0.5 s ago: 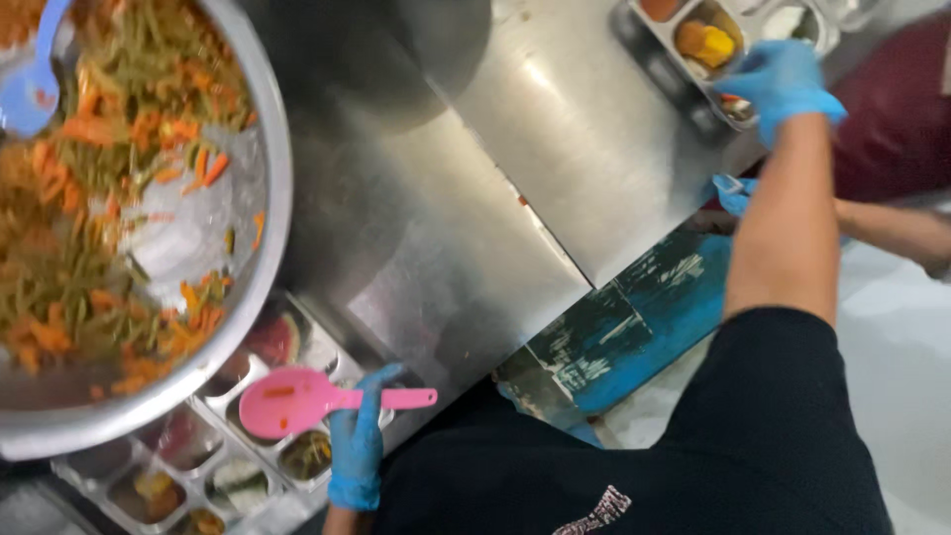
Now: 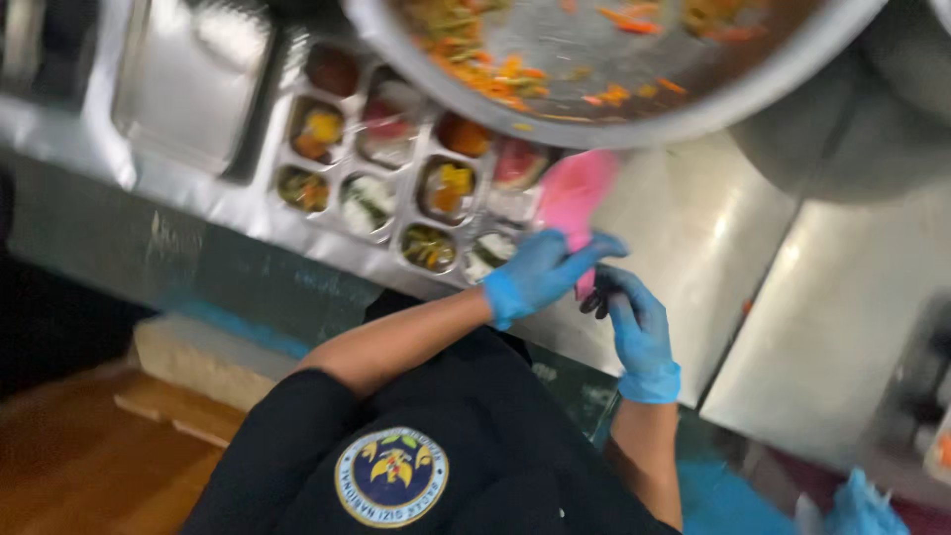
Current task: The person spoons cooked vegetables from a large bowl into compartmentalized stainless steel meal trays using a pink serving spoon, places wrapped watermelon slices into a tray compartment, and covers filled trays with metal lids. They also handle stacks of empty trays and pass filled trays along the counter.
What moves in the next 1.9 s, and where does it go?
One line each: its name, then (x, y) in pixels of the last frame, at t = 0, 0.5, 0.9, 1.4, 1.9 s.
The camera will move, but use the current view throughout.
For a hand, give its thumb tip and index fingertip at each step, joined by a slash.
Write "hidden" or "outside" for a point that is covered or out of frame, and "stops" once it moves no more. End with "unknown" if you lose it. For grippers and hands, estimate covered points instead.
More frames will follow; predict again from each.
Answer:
pink serving spoon: (576, 208) (571, 67) outside outside hidden
small stack of metal tray lids: (189, 82) (189, 82) (224, 98) (160, 150) (414, 259)
left hand: (599, 253)/(623, 250) (396, 199)/(414, 176) (189, 162)/(129, 139) (142, 220)/(150, 212) (318, 192)/(313, 162)
right hand: (616, 298)/(605, 275) (699, 88)/(703, 81) (460, 207)/(457, 216) (225, 200)/(232, 191) (465, 265)/(444, 239)

